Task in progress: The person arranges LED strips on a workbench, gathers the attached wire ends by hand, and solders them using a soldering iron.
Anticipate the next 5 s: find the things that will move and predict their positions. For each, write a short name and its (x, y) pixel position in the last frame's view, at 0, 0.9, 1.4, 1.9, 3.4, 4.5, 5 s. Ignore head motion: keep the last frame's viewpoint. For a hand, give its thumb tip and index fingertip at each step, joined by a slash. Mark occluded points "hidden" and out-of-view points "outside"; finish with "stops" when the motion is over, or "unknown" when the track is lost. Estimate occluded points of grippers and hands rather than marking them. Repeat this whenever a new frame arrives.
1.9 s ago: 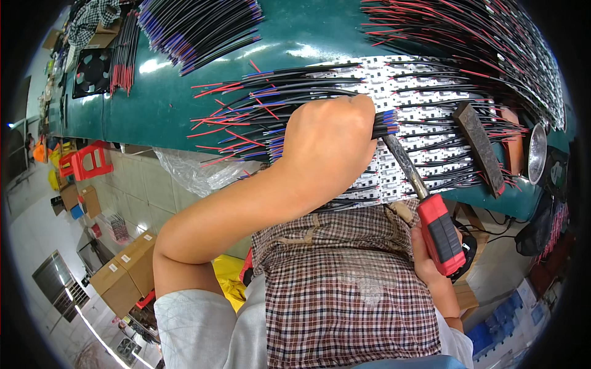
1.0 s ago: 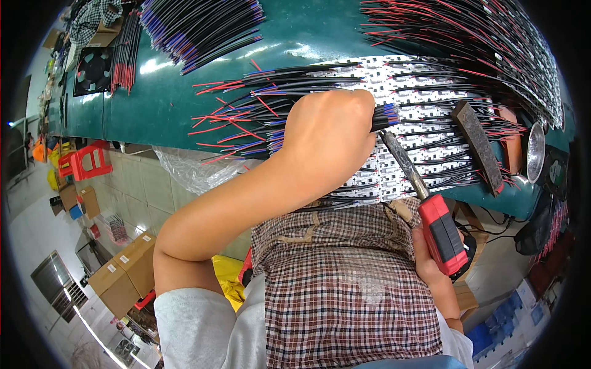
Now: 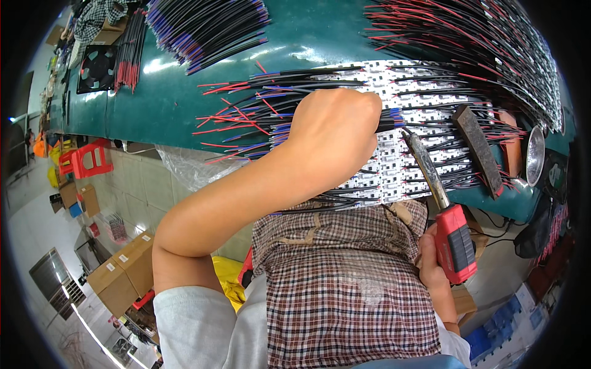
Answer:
red and black soldering gun: (452, 224) (446, 233) (433, 224) (431, 225) (449, 232) (432, 230) (428, 229)
bunch of black wires with blue tips: (337, 128) (330, 153) (332, 150) (332, 148) (334, 141) (330, 159) (334, 161)
left hand: (366, 133)/(357, 121) (366, 149)/(365, 132) (368, 151)/(358, 141) (367, 150)/(359, 139) (367, 146)/(358, 135) (370, 154)/(362, 145) (370, 159)/(363, 149)
right hand: (418, 239)/(425, 232) (415, 245)/(423, 235) (409, 242)/(416, 230) (406, 242)/(414, 229) (415, 246)/(422, 237) (406, 246)/(413, 235) (404, 244)/(412, 233)

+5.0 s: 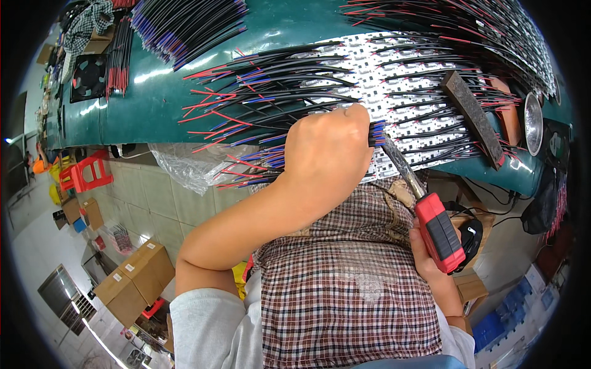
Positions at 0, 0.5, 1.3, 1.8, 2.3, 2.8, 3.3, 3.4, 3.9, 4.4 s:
red and black soldering gun: (432, 214) (436, 217) (432, 217) (433, 212) (430, 213) (448, 216) (458, 220) (455, 224) (434, 220) (430, 220)
bunch of black wires with blue tips: (325, 148) (326, 144) (325, 132) (324, 127) (324, 122) (320, 122) (304, 107) (311, 144) (321, 157) (325, 156)
left hand: (363, 143)/(354, 133) (361, 141)/(352, 131) (360, 131)/(350, 123) (361, 128)/(347, 122) (359, 123)/(347, 118) (361, 123)/(348, 115) (357, 78)/(345, 69) (367, 118)/(360, 108) (365, 142)/(353, 139) (362, 147)/(353, 145)
right hand: (408, 232)/(415, 219) (411, 235)/(418, 224) (410, 232)/(416, 221) (412, 229)/(417, 219) (409, 229)/(414, 221) (416, 234)/(421, 226) (422, 234)/(426, 228) (421, 238)/(426, 230) (411, 238)/(417, 226) (409, 236)/(416, 223)

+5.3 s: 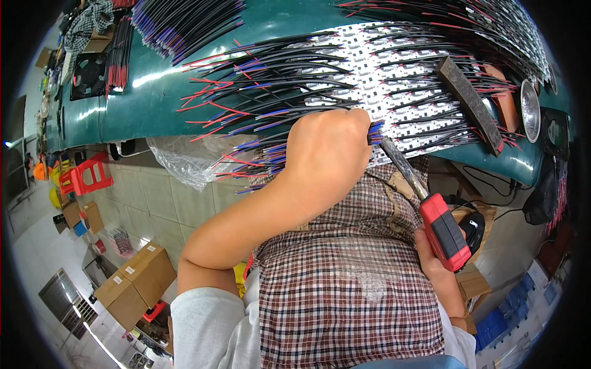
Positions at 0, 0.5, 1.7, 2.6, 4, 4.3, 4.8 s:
red and black soldering gun: (437, 214) (433, 213) (492, 171) (424, 211) (492, 184) (489, 174) (483, 171)
bunch of black wires with blue tips: (325, 146) (329, 149) (307, 148) (322, 145) (310, 152) (251, 231) (305, 134)
left hand: (361, 140)/(352, 136) (361, 147)/(355, 139) (349, 131)/(337, 130) (362, 134)/(352, 130) (358, 127)/(354, 117) (299, 167)/(319, 123) (339, 96)/(342, 99)
right hand: (414, 233)/(421, 219) (413, 231)/(419, 217) (460, 196)/(466, 162) (407, 219)/(416, 216) (483, 202)/(473, 204) (484, 194)/(478, 197) (485, 193)/(480, 196)

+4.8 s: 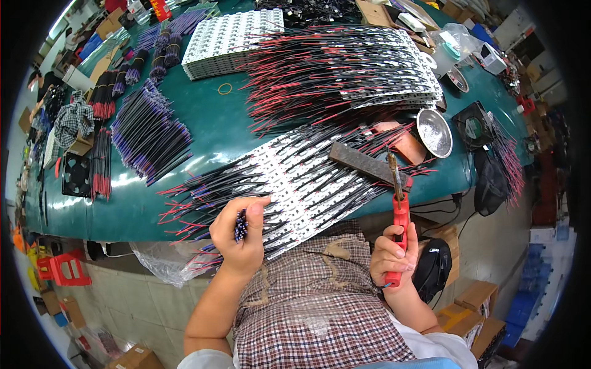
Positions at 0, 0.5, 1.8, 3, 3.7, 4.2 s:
red and black soldering gun: (401, 208) (405, 208) (237, 156) (270, 161) (373, 219) (425, 219)
bunch of black wires with blue tips: (240, 231) (261, 268) (245, 256) (257, 245) (329, 270) (284, 247)
left hand: (256, 202)/(260, 202) (304, 245)/(293, 252) (300, 253)/(279, 208) (295, 242)/(280, 212) (350, 276)/(344, 259) (327, 241)/(318, 224)
right hand: (413, 223)/(402, 228) (416, 222)/(393, 222) (547, 256)/(562, 235) unknown

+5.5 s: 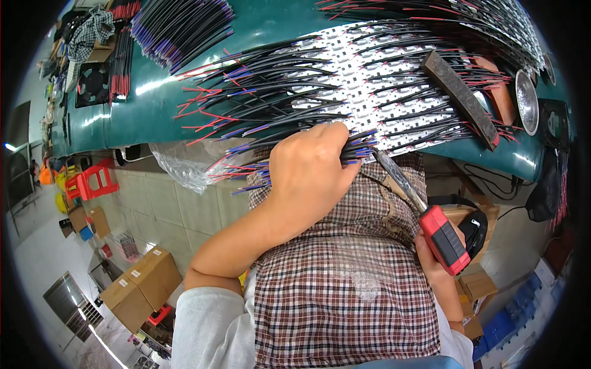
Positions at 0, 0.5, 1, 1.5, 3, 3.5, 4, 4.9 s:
red and black soldering gun: (436, 223) (430, 217) (431, 220) (434, 224) (427, 226) (455, 227) (473, 210) (435, 232)
bunch of black wires with blue tips: (314, 160) (319, 160) (322, 159) (325, 158) (327, 161) (328, 161) (319, 152) (318, 169)
right hand: (416, 240)/(423, 229) (413, 231)/(419, 224) (411, 235)/(418, 225) (414, 237)/(423, 226) (411, 238)/(419, 229) (424, 239)/(430, 233) (453, 230)/(444, 224) (414, 247)/(422, 235)

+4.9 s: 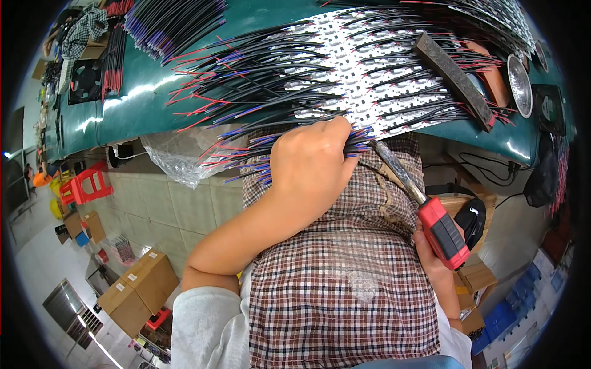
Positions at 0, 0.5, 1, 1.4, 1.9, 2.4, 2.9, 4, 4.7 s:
red and black soldering gun: (435, 217) (428, 213) (425, 215) (431, 219) (427, 217) (430, 222) (481, 214) (509, 169) (335, 110)
bunch of black wires with blue tips: (312, 154) (316, 155) (318, 152) (319, 152) (321, 154) (322, 158) (314, 132) (339, 111) (179, 185)
left hand: (350, 146)/(339, 140) (351, 148)/(340, 142) (353, 148)/(341, 144) (353, 148)/(342, 143) (352, 151)/(343, 144) (354, 156)/(345, 147) (342, 120)/(351, 96) (387, 113)/(373, 99) (217, 147)/(212, 151)
right hand: (414, 233)/(422, 220) (410, 227)/(419, 221) (410, 228)/(416, 219) (411, 232)/(420, 223) (408, 232)/(416, 224) (411, 231)/(420, 227) (446, 218)/(448, 214) (472, 169)/(474, 162) (355, 117)/(361, 100)

